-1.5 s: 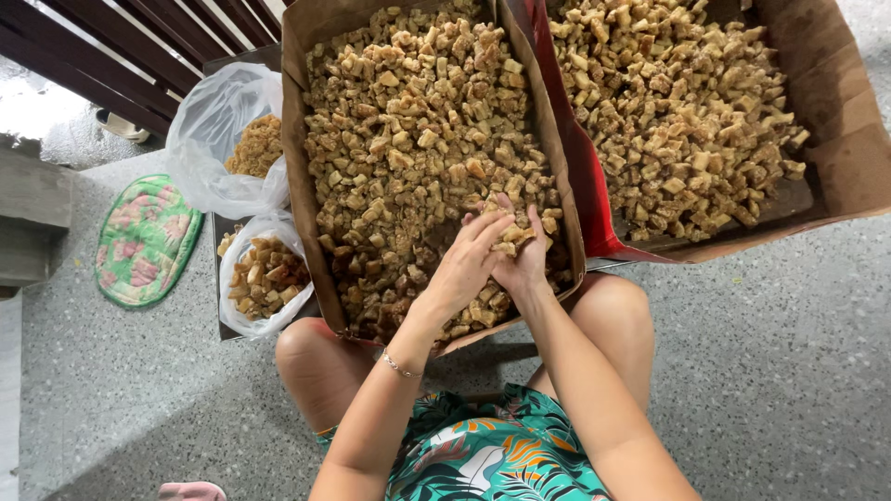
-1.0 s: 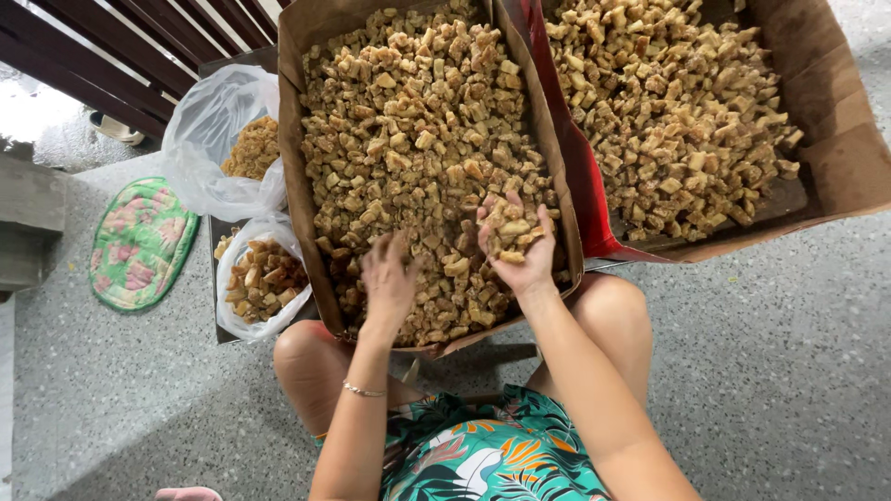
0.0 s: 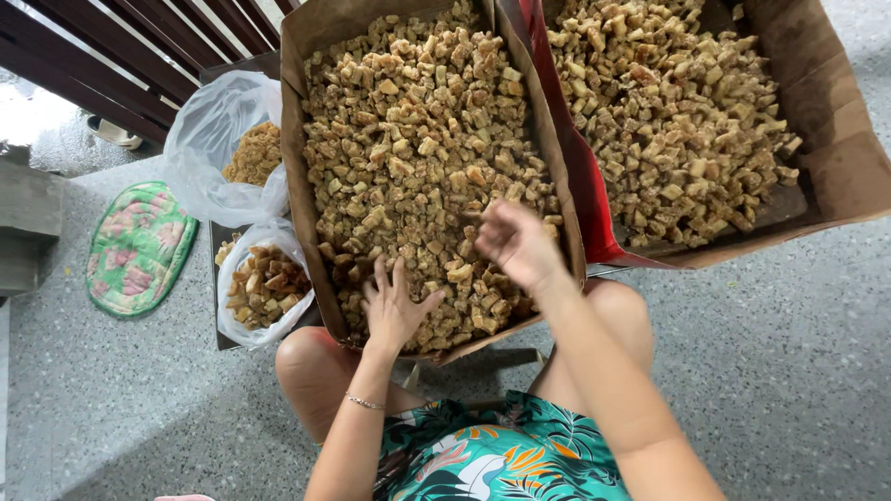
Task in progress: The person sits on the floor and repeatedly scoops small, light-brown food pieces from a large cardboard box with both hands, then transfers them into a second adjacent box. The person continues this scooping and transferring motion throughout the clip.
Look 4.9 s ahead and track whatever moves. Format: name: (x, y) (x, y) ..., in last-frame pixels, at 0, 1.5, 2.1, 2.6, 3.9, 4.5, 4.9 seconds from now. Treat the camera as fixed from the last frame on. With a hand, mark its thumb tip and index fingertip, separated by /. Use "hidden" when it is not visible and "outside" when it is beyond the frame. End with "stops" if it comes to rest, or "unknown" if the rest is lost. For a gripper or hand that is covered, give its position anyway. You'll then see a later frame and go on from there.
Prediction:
handful of light-brown food pieces: hidden (485, 254) (494, 244) (505, 241) (493, 245) (505, 235) (493, 245)
left hand: (443, 297)/(399, 256) (444, 210)/(448, 202) (438, 215)/(442, 198) (438, 288)/(436, 273) (439, 217)/(442, 195) (404, 297)/(409, 271) (462, 251)/(475, 224)
right hand: (500, 206)/(493, 209) (521, 212)/(472, 211) (510, 216)/(490, 209) (528, 213)/(507, 200) (514, 216)/(486, 209) (529, 210)/(504, 203) (515, 216)/(484, 209)

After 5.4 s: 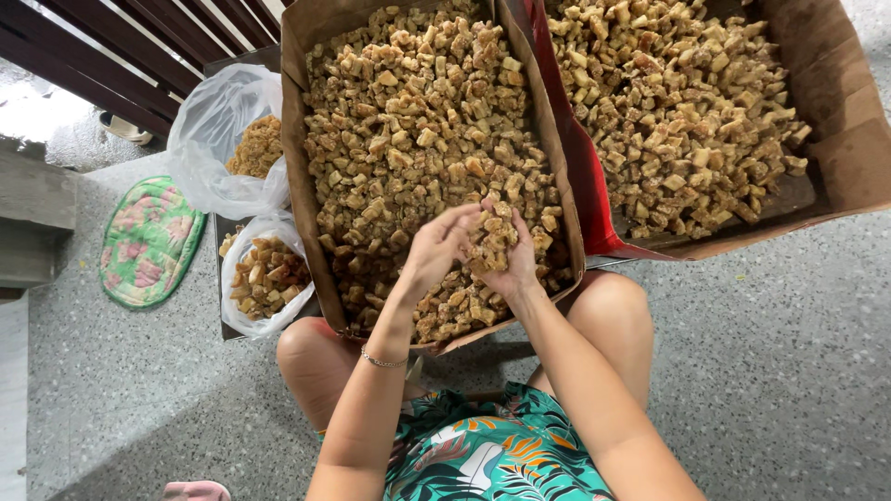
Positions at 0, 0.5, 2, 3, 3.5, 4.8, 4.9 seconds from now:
handful of light-brown food pieces: (493, 239) (499, 240) (500, 235) (514, 233) (520, 220) hidden hidden
left hand: (466, 221)/(477, 206) (494, 234)/(488, 225) (490, 271)/(480, 246) (508, 256)/(513, 219) (488, 302)/(467, 260) (453, 254)/(437, 229) (464, 256)/(454, 226)
right hand: (516, 209)/(484, 205) (512, 210)/(480, 211) (523, 207)/(496, 199) (526, 210)/(496, 200) (545, 197)/(516, 188) (500, 211)/(483, 218) (500, 209)/(470, 215)

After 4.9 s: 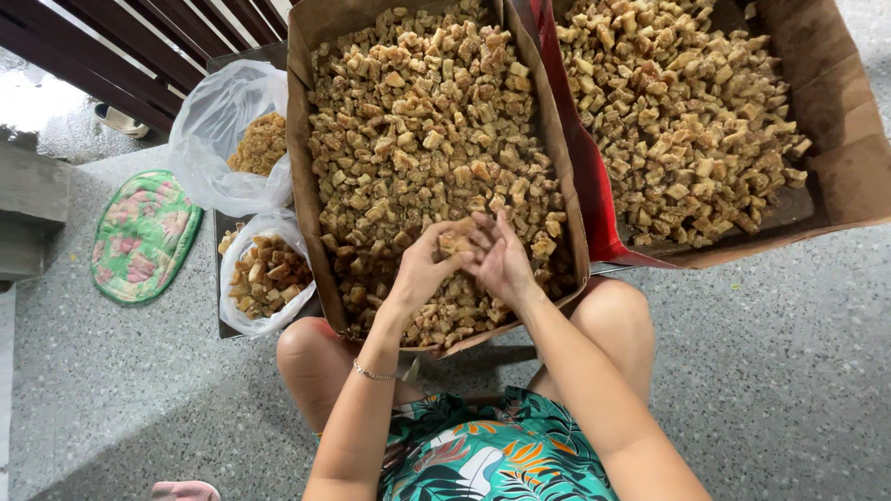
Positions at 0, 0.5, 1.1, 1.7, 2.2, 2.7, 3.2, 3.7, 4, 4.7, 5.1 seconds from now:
handful of light-brown food pieces: (457, 239) (475, 246) (468, 254) (476, 251) (481, 243) (487, 249) (489, 242) (523, 223) (497, 236) stops
left hand: (469, 257)/(459, 227) (449, 233)/(447, 211) (448, 220)/(458, 207) (460, 241)/(458, 207) (470, 242)/(473, 233) (480, 226)/(490, 226) (452, 202)/(467, 190) (446, 272)/(438, 254) (436, 268)/(437, 253) (468, 236)/(491, 193) (483, 234)/(481, 191)
right hand: (505, 211)/(475, 217) (511, 209)/(467, 208) (495, 211)/(453, 218) (491, 216)/(462, 226) (499, 222)/(478, 223) (516, 212)/(473, 217) (518, 206)/(475, 211) (562, 199)/(524, 197) (539, 208)/(499, 207) (520, 205)/(473, 208) (524, 206)/(481, 215)

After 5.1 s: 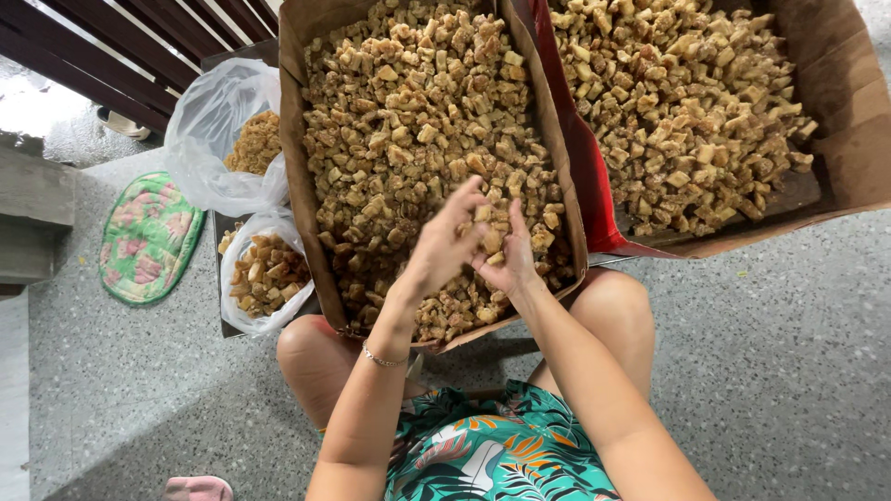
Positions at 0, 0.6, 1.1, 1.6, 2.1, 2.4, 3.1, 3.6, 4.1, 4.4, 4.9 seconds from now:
handful of light-brown food pieces: (491, 237) (510, 221) (484, 248) (493, 243) (489, 245) (488, 243) (489, 244) (488, 244) (488, 243) (498, 242) (496, 241)
left hand: (477, 230)/(475, 185) (421, 243)/(411, 224) (428, 243)/(437, 235) (427, 285)/(402, 257) (415, 278)/(415, 273) (423, 244)/(429, 238) (430, 239)/(435, 201) (431, 235)/(435, 208) (441, 222)/(446, 204) (478, 214)/(481, 207) (476, 213)/(473, 194)
right hand: (520, 199)/(477, 209) (546, 192)/(506, 187) (522, 214)/(478, 211) (520, 213)/(488, 208) (511, 214)/(484, 208) (518, 216)/(484, 207) (516, 216)/(481, 208) (515, 215)/(481, 211) (516, 216)/(481, 211) (517, 214)/(476, 213) (521, 216)/(486, 208)

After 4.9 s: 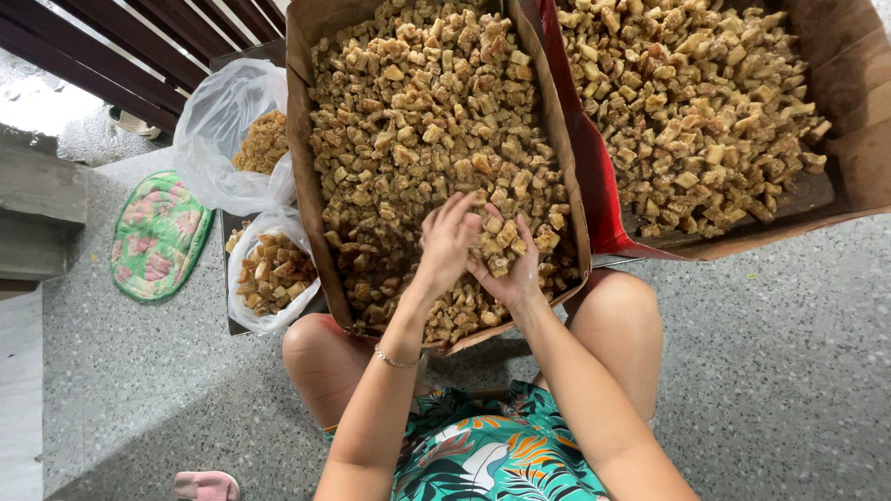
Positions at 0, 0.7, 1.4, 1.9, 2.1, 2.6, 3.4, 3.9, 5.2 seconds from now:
handful of light-brown food pieces: (497, 242) (645, 151) hidden hidden hidden hidden hidden hidden hidden
handful of light-brown food pieces: hidden hidden hidden hidden hidden (440, 264) (470, 243) (467, 253) (470, 251)
left hand: (476, 214)/(474, 195) (473, 305)/(444, 259) (439, 262)/(429, 235) (428, 160)/(407, 131) (443, 189)/(426, 163) (422, 267)/(423, 237) (450, 227)/(451, 210) (453, 232)/(458, 225) (460, 230)/(467, 225)
right hand: (523, 217)/(487, 209) (694, 135)/(655, 128) (517, 196)/(514, 193) (490, 169)/(504, 145) (460, 186)/(482, 152) (461, 267)/(444, 238) (490, 219)/(465, 220) (484, 221)/(463, 237) (486, 227)/(474, 230)

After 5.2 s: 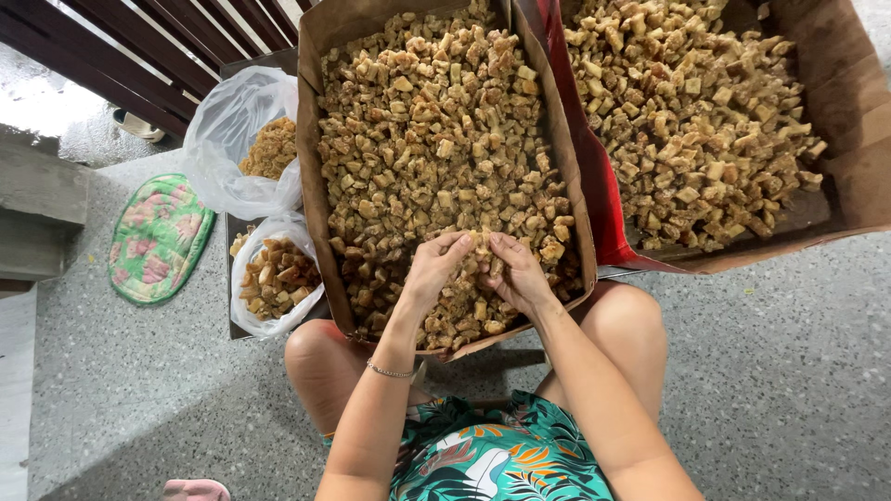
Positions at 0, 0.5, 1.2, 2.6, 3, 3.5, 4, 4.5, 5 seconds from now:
handful of light-brown food pieces: (477, 259) (480, 253) (501, 243) (495, 247) (516, 242) (511, 246) (509, 244) (512, 244) (519, 239)
left hand: (469, 238)/(475, 233) (472, 236)/(472, 233) (473, 234)/(481, 230) (481, 234)/(480, 216) (496, 254)/(505, 233) (487, 246)/(486, 237) (461, 222)/(469, 217) (481, 228)/(487, 208) (461, 202)/(468, 191)
right hand: (494, 236)/(483, 239) (491, 235)/(477, 232) (528, 220)/(505, 216) (500, 231)/(497, 230) (533, 222)/(509, 213) (534, 218)/(502, 211) (541, 218)/(499, 209) (548, 222)/(499, 214) (550, 213)/(519, 211)

